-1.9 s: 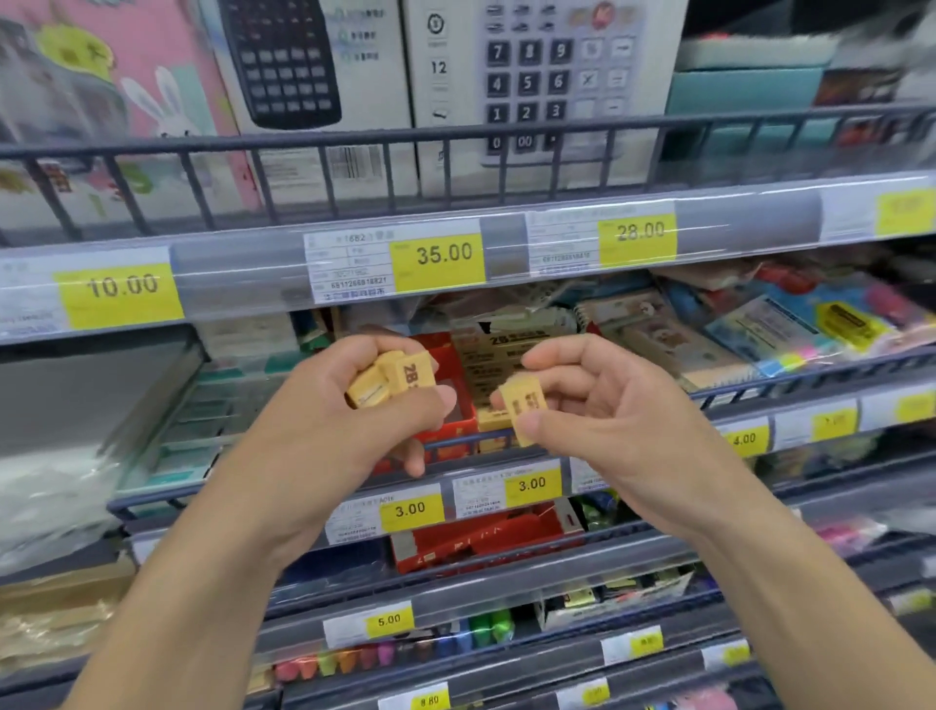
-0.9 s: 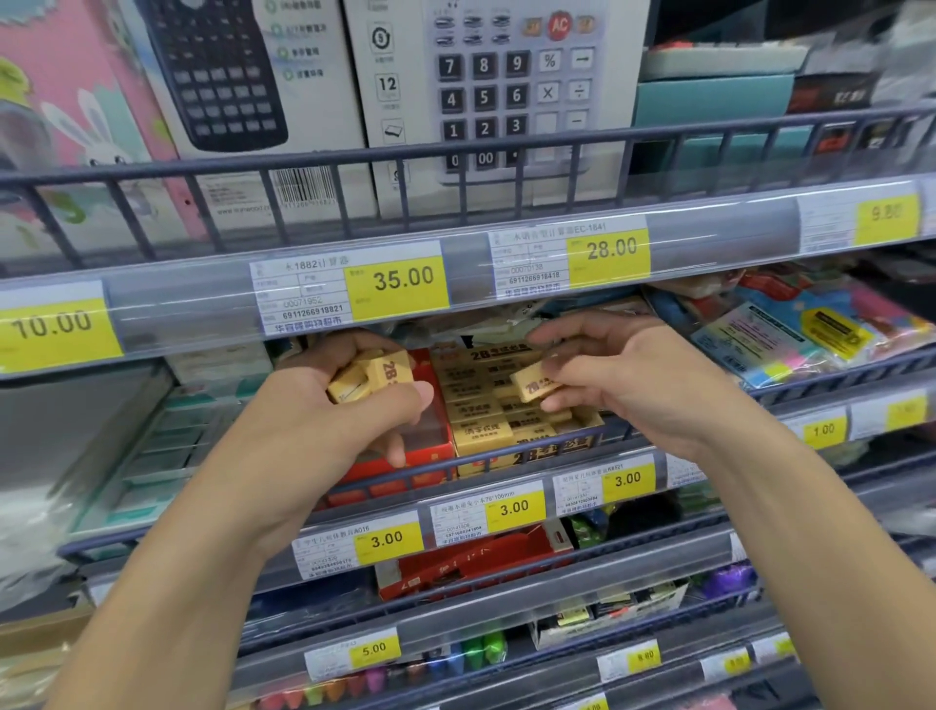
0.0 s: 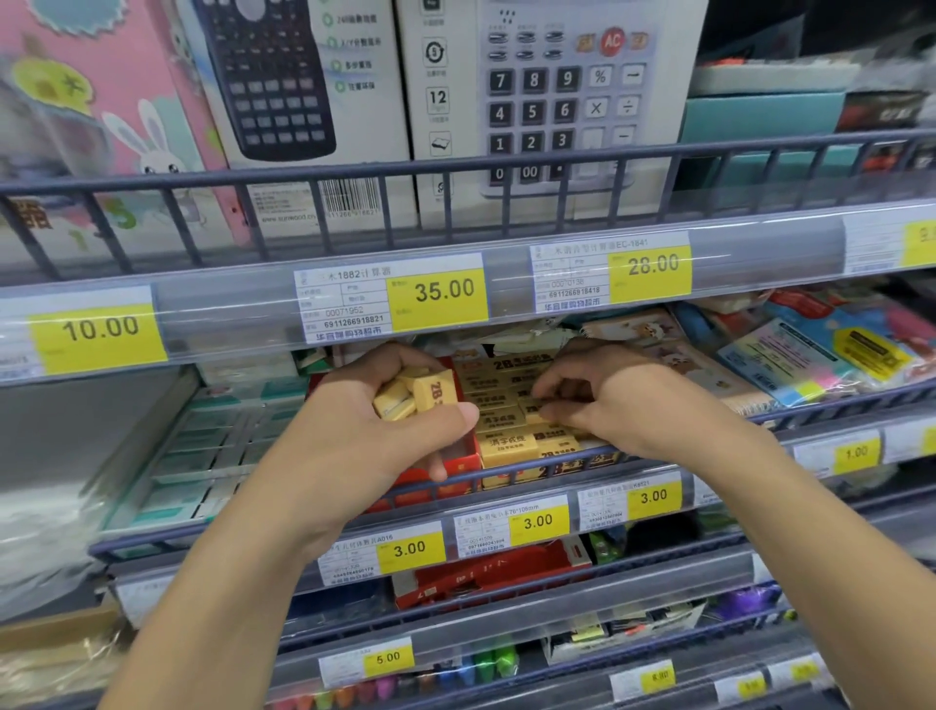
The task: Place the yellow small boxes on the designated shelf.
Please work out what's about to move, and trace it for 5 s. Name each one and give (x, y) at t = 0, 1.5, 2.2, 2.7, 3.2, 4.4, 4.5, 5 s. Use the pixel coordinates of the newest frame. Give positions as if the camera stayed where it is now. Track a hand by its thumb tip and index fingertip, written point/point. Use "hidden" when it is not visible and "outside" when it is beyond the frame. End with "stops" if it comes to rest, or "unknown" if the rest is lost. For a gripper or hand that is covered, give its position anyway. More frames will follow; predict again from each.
small yellow 2B eraser box: (434, 391) (426, 386) (475, 390) (476, 413) (506, 413) (568, 442) (567, 442) (557, 445)
small yellow 2B eraser box: (395, 401) (390, 411) (385, 428) (383, 433) (408, 433) (403, 428) (406, 427) (410, 433)
left hand: (471, 402)/(453, 383) (458, 398)/(451, 419) (458, 427)/(449, 400) (460, 441)/(450, 390) (486, 431)/(472, 418) (471, 420)/(456, 409) (477, 418)/(458, 409) (481, 430)/(464, 415)
right hand: (540, 405)/(529, 396) (535, 433)/(522, 411) (498, 398)/(488, 372) (496, 451)/(484, 401) (522, 426)/(511, 363) (544, 421)/(559, 425) (543, 423)/(557, 425) (537, 424)/(542, 419)

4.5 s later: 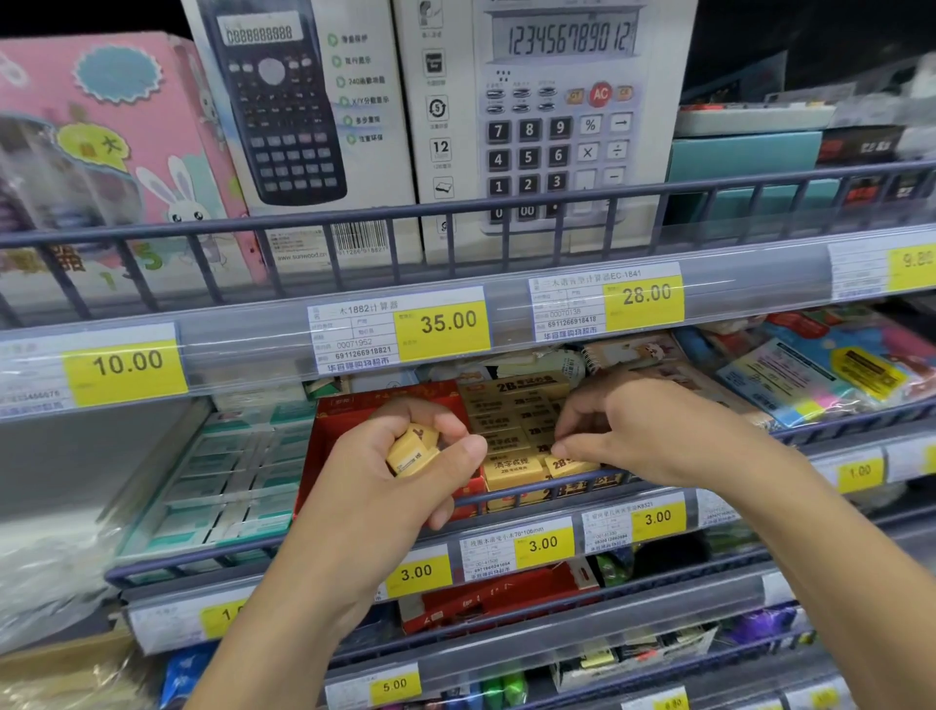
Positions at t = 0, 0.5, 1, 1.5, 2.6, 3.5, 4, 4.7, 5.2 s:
small yellow 2B eraser box: (412, 452) (417, 458) (446, 485) (443, 475) (566, 408) hidden hidden hidden hidden
small yellow 2B eraser box: hidden hidden hidden (428, 509) (421, 438) (461, 450) (479, 438) (509, 443) (588, 419)
small yellow 2B eraser box: hidden hidden hidden hidden (442, 482) (430, 479) (423, 477) (438, 458) (430, 445)
left hand: (481, 444)/(463, 434) (485, 455)/(469, 440) (461, 392)/(481, 448) (428, 399)/(471, 450) (455, 436)/(456, 421) (479, 424)/(486, 454) (455, 439)/(483, 432) (507, 460)/(505, 430) (439, 435)/(451, 424)
right hand: (546, 445)/(560, 447) (540, 446)/(545, 441) (460, 507)/(446, 398) (452, 493)/(445, 436) (569, 401)/(564, 387) (515, 455)/(493, 402) (495, 463)/(483, 404) (506, 479)/(503, 415) (595, 437)/(588, 409)

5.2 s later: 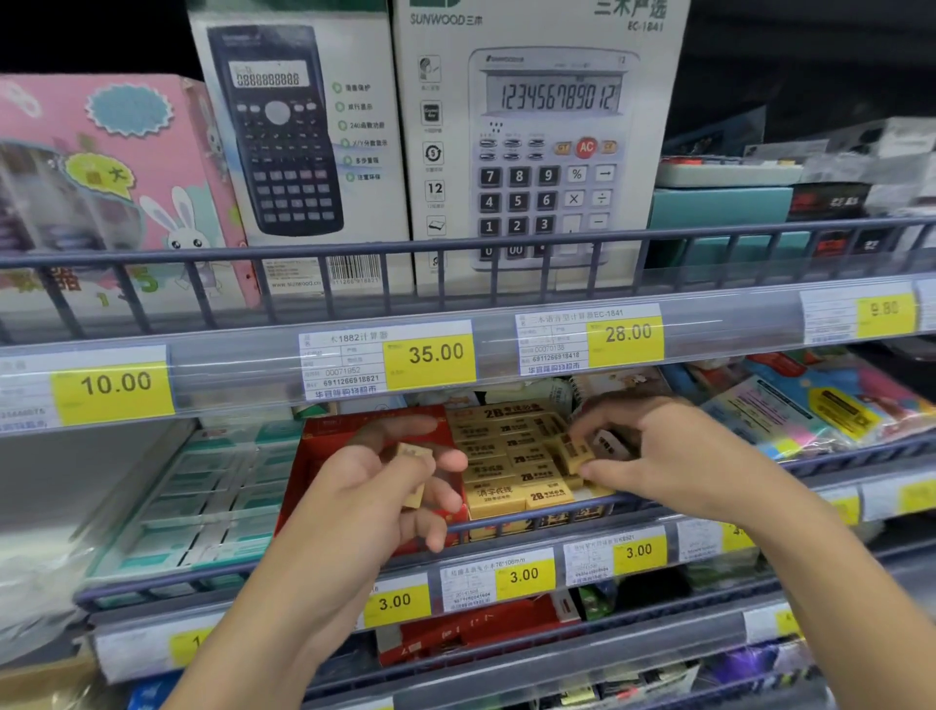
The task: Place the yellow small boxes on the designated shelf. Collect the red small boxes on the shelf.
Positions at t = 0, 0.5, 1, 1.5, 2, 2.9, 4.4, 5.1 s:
small yellow 2B eraser box: (414, 471) (414, 462) (463, 466) (474, 456) (535, 407) (511, 423) hidden hidden
left hand: (424, 461)/(436, 450) (437, 459)/(444, 450) (481, 474)/(473, 439) (469, 448)/(457, 440) (471, 509)/(434, 516) (426, 492)/(438, 465) outside outside
right hand: (578, 468)/(573, 439) (559, 481)/(548, 449) (500, 492)/(480, 443) (465, 488)/(458, 430) (530, 406)/(521, 394) (530, 413)/(523, 390) outside outside

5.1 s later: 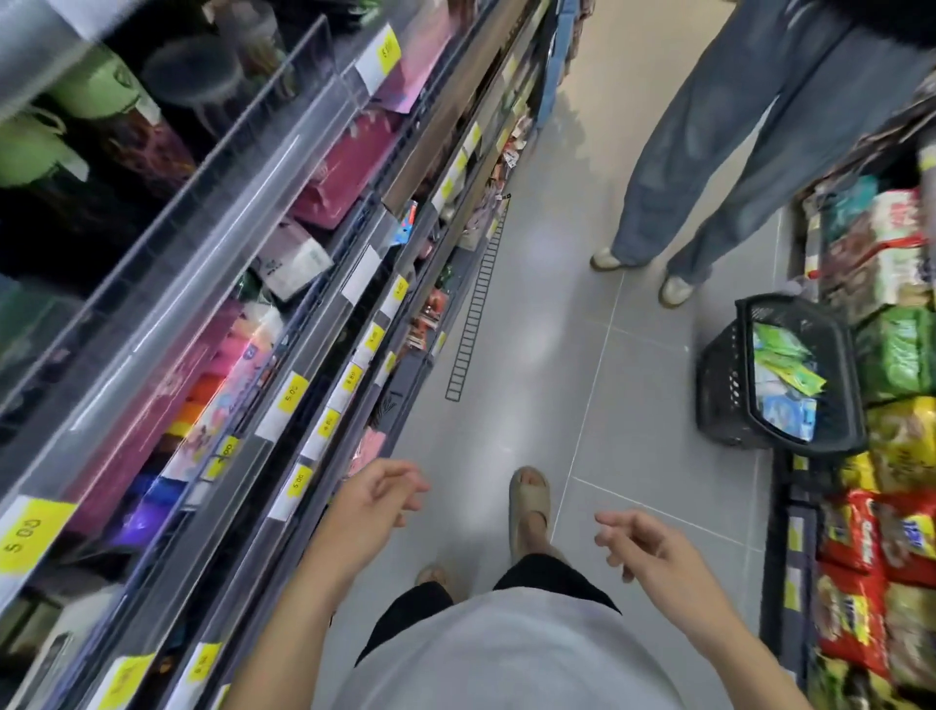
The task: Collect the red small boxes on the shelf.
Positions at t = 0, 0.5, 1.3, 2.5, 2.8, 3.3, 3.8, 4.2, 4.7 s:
left hand: (408, 480)/(418, 475) (383, 321)/(393, 305) outside outside outside outside outside outside outside
right hand: (607, 536)/(596, 527) (510, 269)/(502, 265) outside outside outside outside outside outside outside

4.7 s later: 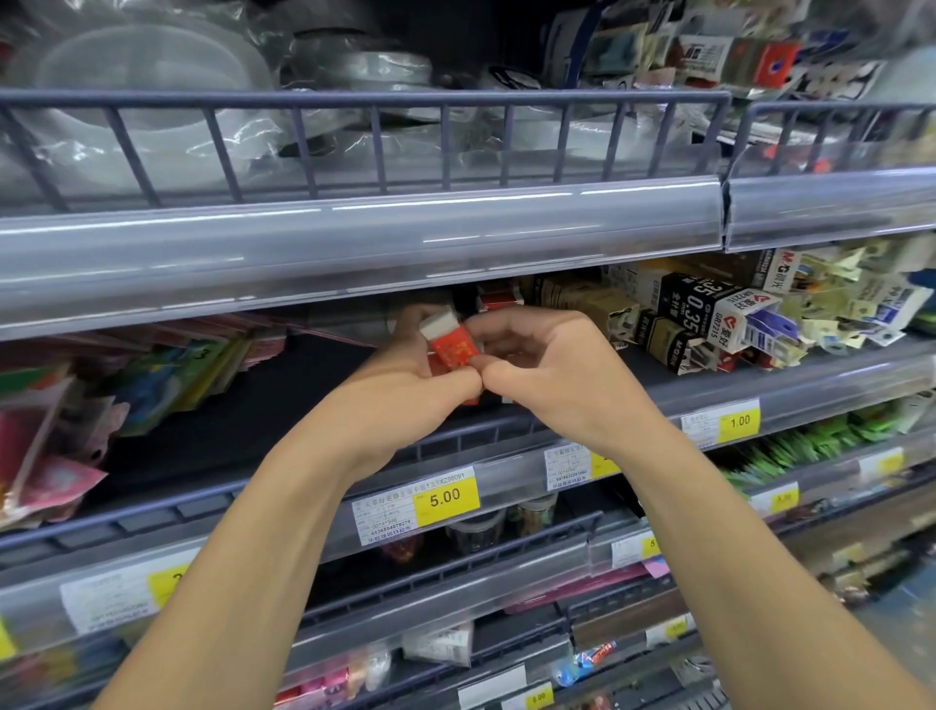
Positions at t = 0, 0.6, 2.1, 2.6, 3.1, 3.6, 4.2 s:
small red and white box: (437, 363) (433, 353) (413, 341) (412, 335) (420, 342) (402, 337) (399, 335)
small red and white box: hidden hidden (569, 351) (491, 344) (481, 344) (466, 334) (460, 329)
small red and white box: hidden hidden (584, 376) (584, 376) (584, 376) (584, 376) (562, 331)
left hand: (481, 380)/(465, 327) (471, 385)/(465, 330) (475, 345)/(470, 323) (482, 345)/(479, 311) (485, 353)/(476, 311) (469, 350)/(470, 323) (472, 349)/(464, 316)
right hand: (474, 362)/(458, 336) (479, 351)/(474, 334) (569, 357)/(558, 329) (503, 333)/(496, 319) (500, 350)/(466, 326) (559, 334)/(546, 315) (550, 330)/(554, 322)

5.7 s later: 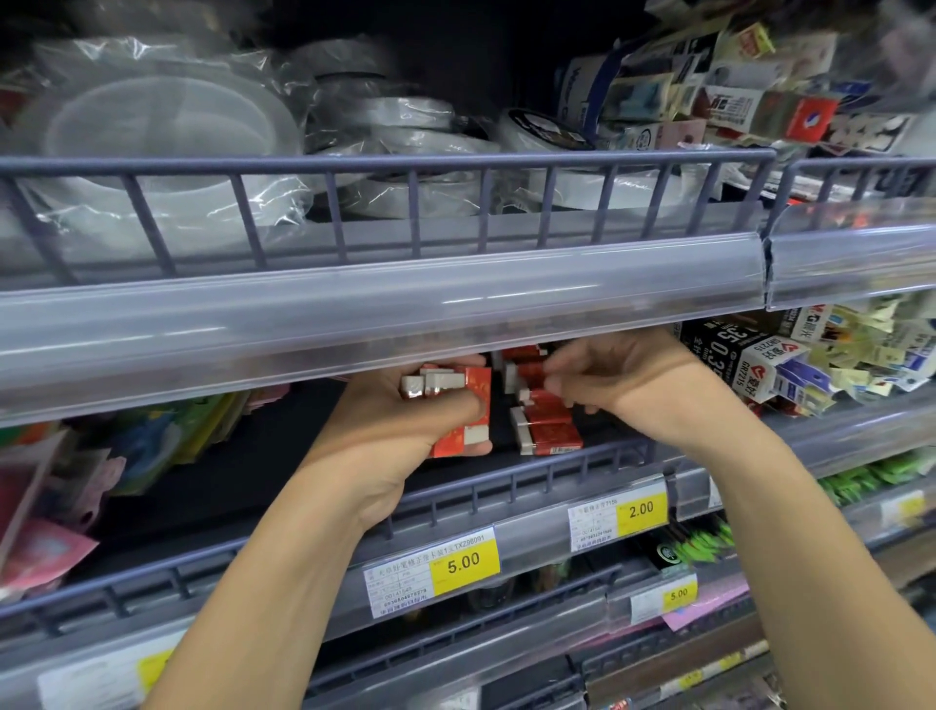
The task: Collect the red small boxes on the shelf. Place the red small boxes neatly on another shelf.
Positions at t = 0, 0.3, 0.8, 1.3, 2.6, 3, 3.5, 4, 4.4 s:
small red and white box: (412, 386) (415, 388) (417, 390) (400, 402) outside hidden hidden hidden hidden
small red and white box: (445, 389) (447, 392) (447, 393) (436, 399) outside hidden hidden hidden hidden
small red and white box: (477, 405) (478, 407) (478, 409) (478, 410) outside hidden hidden hidden hidden
small red and white box: (550, 438) (549, 437) (544, 438) (540, 388) outside outside hidden hidden hidden
left hand: (481, 410)/(496, 370) (482, 412)/(493, 371) (480, 414)/(492, 370) (486, 411)/(484, 367) outside unknown
right hand: (544, 384)/(546, 373) (543, 435)/(536, 415) (541, 449)/(531, 421) (536, 397)/(528, 369) outside outside unknown

